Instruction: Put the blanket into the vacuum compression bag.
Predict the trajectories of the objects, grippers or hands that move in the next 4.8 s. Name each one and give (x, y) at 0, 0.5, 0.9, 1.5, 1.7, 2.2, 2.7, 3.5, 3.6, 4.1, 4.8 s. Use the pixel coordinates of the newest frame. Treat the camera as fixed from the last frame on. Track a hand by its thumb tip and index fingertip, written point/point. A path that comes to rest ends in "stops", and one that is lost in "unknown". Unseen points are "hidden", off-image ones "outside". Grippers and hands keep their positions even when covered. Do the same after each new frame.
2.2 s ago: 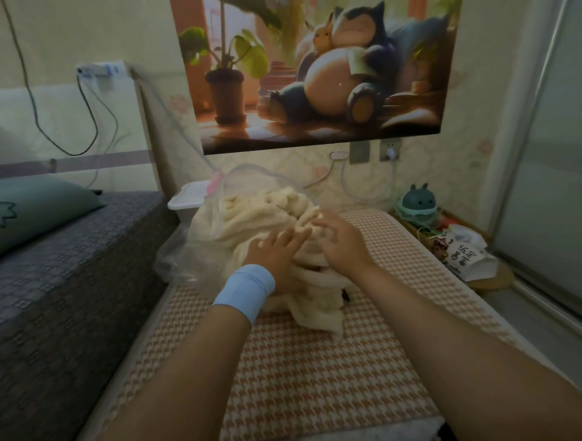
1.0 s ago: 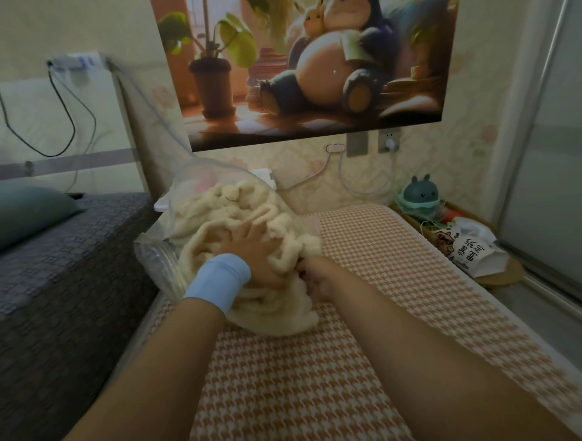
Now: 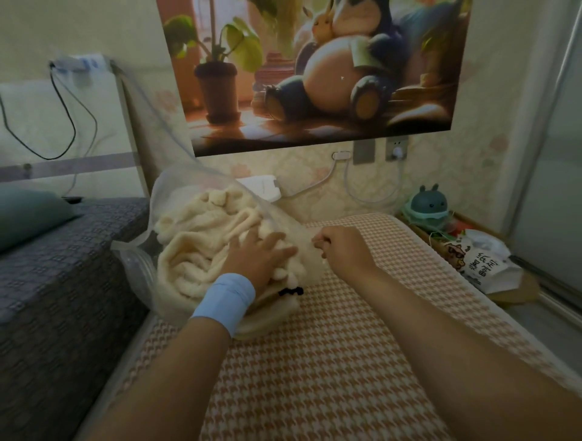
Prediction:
cream fluffy blanket: (227, 255) (280, 259) (287, 281) (289, 269) (292, 254) (300, 259) (292, 249) (290, 234) (292, 225) (297, 161) outside
clear vacuum compression bag: (216, 244) (276, 250) (284, 270) (287, 265) (277, 254) (285, 257) (277, 262) (279, 238) (278, 227) (288, 152) outside
left hand: (283, 271)/(299, 243) (326, 284)/(331, 252) (312, 266)/(328, 260) (192, 256)/(201, 251) (185, 269)/(177, 282) (248, 210)/(241, 169) (280, 290)/(289, 259) (275, 231)/(280, 214) (269, 206)/(275, 200) (266, 105)/(284, 106) outside
right hand: (318, 239)/(313, 241) (391, 272)/(397, 279) (322, 290)/(323, 239) (287, 310)/(277, 275) (306, 281)/(301, 244) (312, 345)/(285, 301) (287, 288)/(277, 254) (330, 269)/(325, 251) (324, 228)/(323, 225) (327, 109)/(329, 116) outside

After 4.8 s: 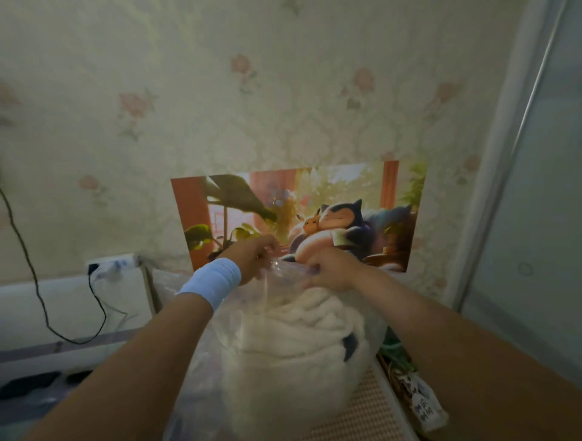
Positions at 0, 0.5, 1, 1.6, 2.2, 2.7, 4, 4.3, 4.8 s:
cream fluffy blanket: (293, 359) (249, 410) (333, 382) (293, 390) (301, 398) outside (319, 438) (314, 409) (310, 428)
clear vacuum compression bag: (277, 350) (276, 358) (313, 347) (291, 348) (291, 387) outside outside outside outside
left hand: (259, 259)/(278, 256) (249, 238)/(267, 241) (250, 271)/(251, 265) (243, 254)/(247, 252) (249, 376)/(258, 382) outside (294, 381)/(294, 378) (316, 412)/(301, 379) (291, 419)/(281, 414)
right hand: (299, 285)/(313, 281) (305, 279)/(321, 271) (332, 264)/(340, 264) (340, 262)/(335, 261) (358, 364)/(353, 351) outside/(349, 439) (338, 385)/(343, 385) (321, 419)/(320, 383) (311, 432)/(300, 396)

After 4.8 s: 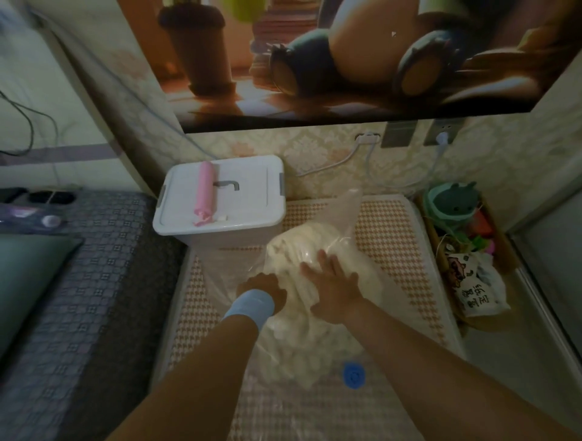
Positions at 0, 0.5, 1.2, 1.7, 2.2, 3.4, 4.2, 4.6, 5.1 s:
cream fluffy blanket: (309, 305) (279, 276) (279, 276) (279, 276) (309, 313) (305, 303) stops
clear vacuum compression bag: (318, 332) (297, 299) (297, 299) (297, 299) (320, 346) (325, 434) outside stops
small white sealing clip: (221, 218) hidden hidden hidden hidden hidden outside outside outside
left hand: (285, 287)/(275, 277) (216, 214)/(220, 205) (196, 207)/(201, 199) (276, 220)/(278, 210) (320, 299)/(311, 257) outside/(269, 390) outside/(267, 431) outside outside
right hand: (311, 306)/(304, 262) (242, 223)/(233, 212) (214, 217)/(226, 215) (304, 226)/(304, 215) (325, 302)/(338, 273) (311, 411)/(294, 390) outside/(270, 438) outside outside

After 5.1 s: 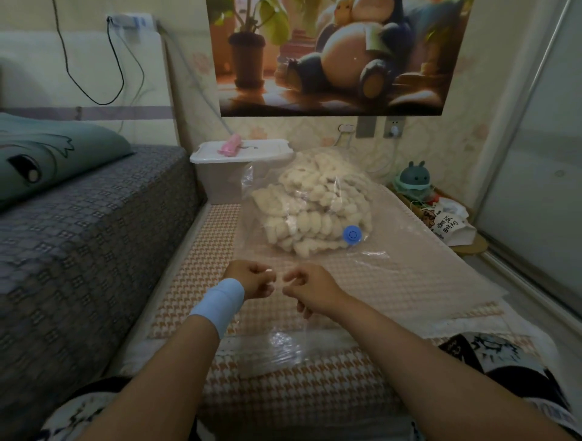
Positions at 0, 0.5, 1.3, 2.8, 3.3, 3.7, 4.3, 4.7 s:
small white sealing clip: (269, 271) (262, 292) (249, 330) (255, 332) (263, 344) (272, 341) (273, 337) (274, 347)
left hand: (275, 276)/(274, 275) (251, 346)/(244, 346) (252, 321)/(254, 323) (262, 339)/(264, 336) (263, 338)/(266, 339) (269, 337)/(271, 337) (268, 338)/(273, 336) (264, 341)/(267, 345)
right hand: (281, 288)/(283, 280) (280, 338)/(278, 314) (264, 336)/(264, 344) (265, 334)/(266, 340) (266, 326)/(269, 338) (270, 324)/(272, 336) (272, 326)/(275, 338) (269, 342)/(267, 347)

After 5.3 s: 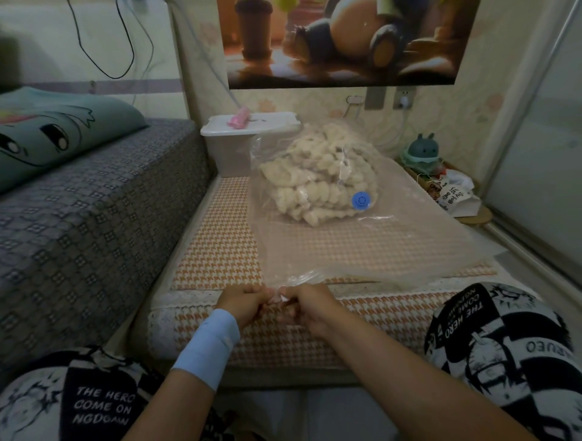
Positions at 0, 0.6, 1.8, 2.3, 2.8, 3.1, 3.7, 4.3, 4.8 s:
clear vacuum compression bag: (344, 218) (344, 219) (343, 223) (339, 221) (339, 222) (335, 219) (332, 219) (327, 219) (320, 219)
left hand: (271, 293)/(272, 299) (274, 288)/(274, 296) (292, 286)/(295, 293) (267, 280)/(270, 284) (306, 279)/(301, 283) (289, 272)/(286, 277) (316, 273)/(314, 279) (348, 268)/(345, 283) (321, 264)/(326, 275)
right hand: (279, 293)/(281, 297) (275, 284)/(272, 294) (294, 277)/(294, 288) (316, 271)/(314, 283) (325, 275)/(328, 282) (337, 270)/(338, 278) (342, 271)/(343, 278) (344, 270)/(342, 282) (372, 267)/(372, 277)

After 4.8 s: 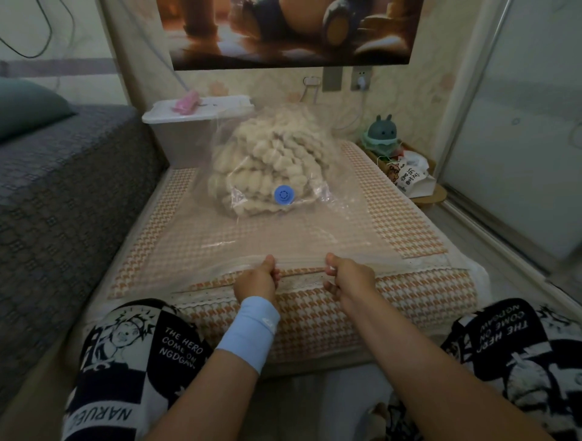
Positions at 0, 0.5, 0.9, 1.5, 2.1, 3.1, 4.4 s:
cream fluffy blanket: (271, 162) (271, 162) (271, 162) (271, 162) (271, 162) (271, 162) (250, 158)
clear vacuum compression bag: (269, 209) (266, 209) (259, 207) (257, 210) (258, 211) (261, 222) (268, 206)
left hand: (273, 257)/(278, 268) (320, 261)/(316, 275) (297, 253)/(302, 265) (341, 261)/(342, 274) (363, 265)/(360, 275) (328, 233)/(328, 231) (301, 161)/(301, 127)
right hand: (326, 256)/(326, 265) (319, 264)/(318, 271) (350, 254)/(350, 263) (355, 260)/(358, 267) (362, 264)/(362, 272) (382, 241)/(395, 223) (305, 146)/(314, 147)

